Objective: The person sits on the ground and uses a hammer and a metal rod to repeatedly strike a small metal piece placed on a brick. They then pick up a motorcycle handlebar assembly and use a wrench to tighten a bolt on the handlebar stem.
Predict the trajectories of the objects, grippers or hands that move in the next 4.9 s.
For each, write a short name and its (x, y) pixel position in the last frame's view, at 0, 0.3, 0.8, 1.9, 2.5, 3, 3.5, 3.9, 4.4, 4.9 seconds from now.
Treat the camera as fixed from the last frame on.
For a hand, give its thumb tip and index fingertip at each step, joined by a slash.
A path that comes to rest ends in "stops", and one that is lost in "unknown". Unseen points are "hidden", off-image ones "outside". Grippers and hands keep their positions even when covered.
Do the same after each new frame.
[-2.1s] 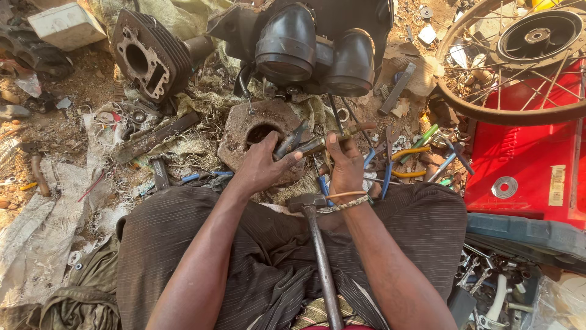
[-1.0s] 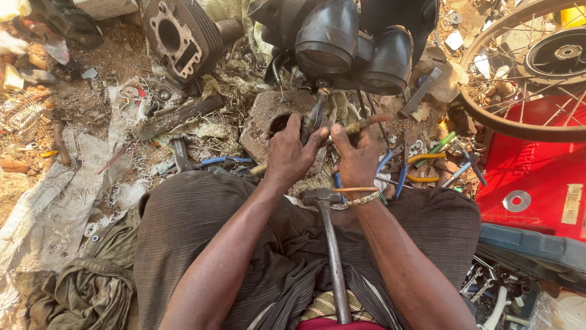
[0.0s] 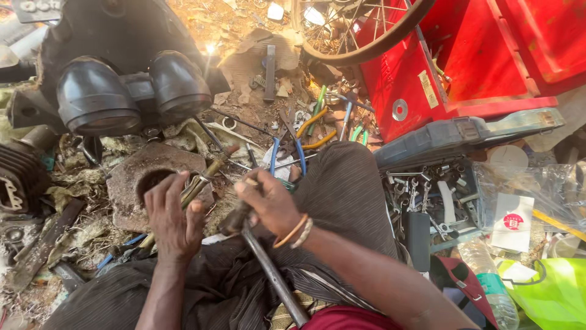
brass-coloured metal pipe: (183, 200) (175, 208) (175, 207) (176, 204) (172, 206) (175, 205) (183, 211) (172, 211) (180, 213) (168, 214)
blue-handled screwdriver: (243, 202) (243, 202) (242, 204) (207, 172) (228, 199) (229, 197) (230, 196) (230, 194) (223, 186) (220, 179)
dark rubber sleeve piece: (240, 209) (335, 88) hidden hidden hidden hidden hidden hidden hidden hidden
grey tape wrapping: hidden hidden hidden hidden hidden hidden hidden (111, 253) (115, 262) (104, 272)
left hand: (199, 201)/(188, 177) (190, 205)/(174, 201) (191, 206)/(167, 190) (186, 202)/(169, 212) (184, 203)/(165, 208) (184, 200)/(167, 210) (206, 208)/(186, 204) (186, 211)/(165, 211) (187, 215)/(168, 213) (179, 213)/(156, 206)
right hand: (240, 188)/(242, 190) (318, 92)/(335, 64) (240, 209)/(250, 202) (210, 184)/(207, 173) (219, 202)/(220, 187) (198, 173)/(205, 169) (202, 198)/(205, 196) (228, 211)/(228, 199) (216, 198)/(218, 188) (214, 184)/(211, 177)

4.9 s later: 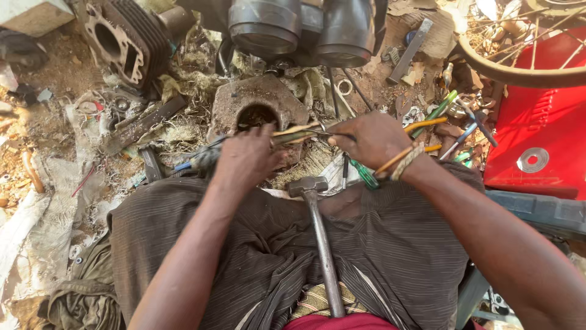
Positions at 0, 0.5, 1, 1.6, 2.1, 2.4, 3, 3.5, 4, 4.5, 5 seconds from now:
brass-coloured metal pipe: (273, 142) (260, 145) (264, 153) (271, 147) (265, 139) (266, 152) (284, 151) (277, 165) (256, 174) (246, 179) (154, 170)
blue-handled screwdriver: (337, 136) (324, 145) (367, 167) (361, 178) (356, 186) (353, 190) stops
tan wrapping strip: (295, 130) (287, 131) (292, 128) (287, 127) (334, 155) (479, 75) hidden hidden hidden hidden hidden
copper pipe tip: hidden (350, 109) (351, 129) (377, 104) (371, 96) (373, 122) (381, 161) hidden hidden hidden (258, 131)
grey tape wrapping: (205, 162) hidden hidden hidden hidden hidden (203, 142) (182, 158) (151, 174) (145, 184) (50, 209)
left hand: (283, 146)/(266, 129) (242, 153)/(232, 155) (260, 162)/(238, 158) (271, 160)/(243, 159) (267, 152)/(245, 153) (269, 166)/(252, 153) (281, 164)/(276, 135) (335, 184)/(330, 156) (320, 186)/(309, 161) (294, 182)/(279, 173) (216, 152)/(198, 161)
right hand: (331, 137)/(328, 129) (323, 152)/(321, 143) (357, 168)/(357, 158) (285, 157)/(278, 123) (326, 185)/(315, 174) (450, 75)/(486, 33) (370, 171)/(372, 153) (366, 178)/(356, 171) (361, 176)/(344, 172) (340, 171)/(335, 172) (315, 183)/(331, 178)

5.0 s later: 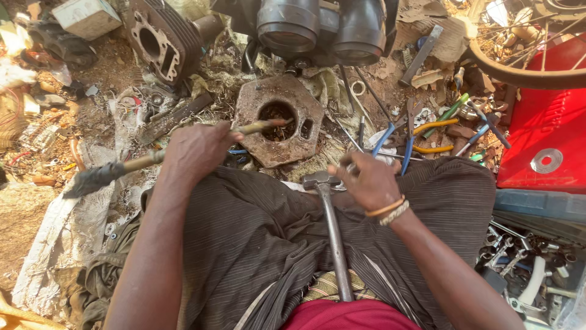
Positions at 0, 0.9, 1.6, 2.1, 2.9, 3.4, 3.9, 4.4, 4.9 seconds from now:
brass-coloured metal pipe: (183, 152) (171, 152) (169, 152) (170, 150) (173, 147) (171, 140) (181, 148) (182, 149) (179, 153)
steel-handled hammer: (333, 229) (344, 173) (377, 92) (331, 111) (300, 137) (350, 94) (350, 113) (331, 138) (337, 201)
copper pipe tip: (278, 122) (265, 123) (264, 125) (266, 126) (268, 124) (266, 122) (271, 130) (269, 129) (267, 134)
grey tape wrapping: (95, 179) (98, 179) (97, 175) (96, 172) (100, 168) (98, 157) (110, 161) (111, 165) (108, 170)
left hand: (239, 139)/(222, 148) (228, 142)/(215, 140) (229, 144)/(212, 146) (226, 142)/(212, 147) (231, 142)/(212, 145) (232, 140)/(210, 144) (218, 141)/(215, 144) (212, 144)/(217, 145) (225, 147)/(217, 149)
right hand: (330, 172)/(345, 170) (336, 195)/(353, 147) (349, 145)/(384, 97) (326, 149)/(342, 101) (294, 150)/(310, 122) (324, 136)/(341, 110) (345, 149)/(362, 123) (328, 156)/(341, 135) (330, 200)/(330, 194)

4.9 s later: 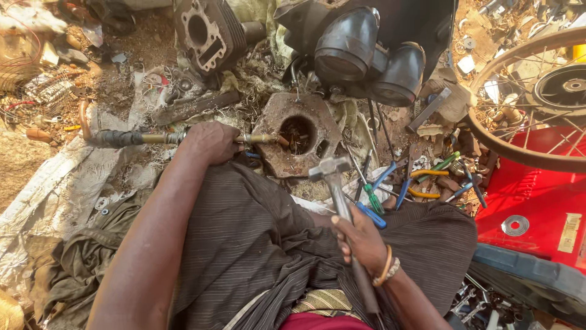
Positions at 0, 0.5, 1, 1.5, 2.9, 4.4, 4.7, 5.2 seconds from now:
brass-coloured metal pipe: (192, 138) (215, 138) (211, 133) (262, 145) (275, 156) (276, 151) (284, 153) (293, 160)
steel-handled hammer: (346, 220) (335, 240) stops
copper pipe tip: (283, 141) (304, 172) (334, 198) hidden hidden hidden hidden hidden
grey tape wrapping: (116, 138) (146, 113) (141, 112) (181, 109) (343, 179) (396, 220) hidden hidden
left hand: (240, 144)/(230, 143) (252, 153)/(240, 152) (250, 143)/(241, 147) (301, 154)/(284, 157) (276, 157)/(275, 156) (296, 153)/(284, 155) (286, 163)/(282, 157) (290, 163)/(288, 155)
right hand: (334, 217)/(333, 211) (302, 183)/(308, 165) (338, 207)/(331, 207) (344, 200)/(379, 154) (340, 217)/(351, 172) (383, 208)/(395, 233) (439, 217)/(459, 209) (346, 181)/(347, 165)

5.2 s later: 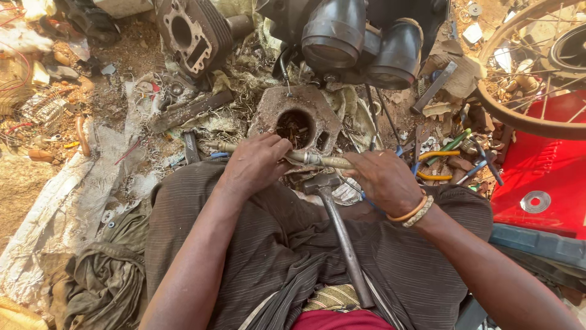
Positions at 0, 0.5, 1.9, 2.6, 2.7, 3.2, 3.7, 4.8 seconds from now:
brass-coloured metal pipe: (288, 157) (297, 158) (301, 170) (296, 157) (293, 159) (285, 155) (288, 163) (289, 154)
thin grey binding strip: hidden (317, 167) (340, 187) (358, 190) (360, 190) (372, 192) (372, 207) hidden
left hand: (285, 160)/(283, 152) (294, 156)/(301, 152) (302, 152)/(291, 150) (292, 153)/(283, 159) (287, 149)/(277, 156) (288, 138)/(277, 145) (287, 153)/(271, 159) (288, 133)/(274, 141)
right hand: (344, 173)/(345, 155) (320, 178)/(328, 162) (333, 201)/(346, 208) (347, 167)/(358, 167) (348, 167)/(360, 167) (369, 192)/(383, 191) (373, 184)/(385, 183) (370, 200)/(375, 199)

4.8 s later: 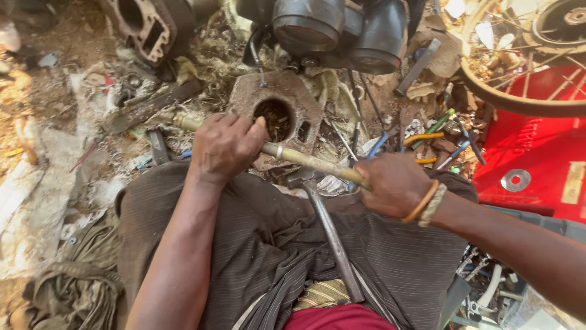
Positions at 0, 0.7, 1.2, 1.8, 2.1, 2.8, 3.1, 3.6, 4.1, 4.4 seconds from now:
brass-coloured metal pipe: (267, 148) (262, 150) (264, 158) (246, 136) (248, 142) (242, 135) (210, 113) (357, 148) (363, 222) (351, 182)
thin grey binding strip: hidden (360, 188) (356, 177) (351, 164) (352, 165) (395, 217) hidden hidden hidden hidden
left hand: (264, 125)/(250, 134) (257, 129)/(248, 142) (261, 151)/(250, 156) (242, 110)/(228, 129) (242, 117)/(230, 128) (240, 117)/(225, 131) (215, 106)/(206, 112) (335, 160)/(320, 126) (316, 132)/(337, 88) (290, 115)/(294, 90)
right hand: (355, 190)/(360, 189) (355, 202)/(372, 202) (359, 173)/(376, 170) (362, 191)/(365, 138) (341, 180)/(341, 151) (383, 169)/(388, 197) (534, 128)/(546, 97) (342, 154)/(338, 149) (364, 190)/(335, 225) (325, 178)/(333, 172)

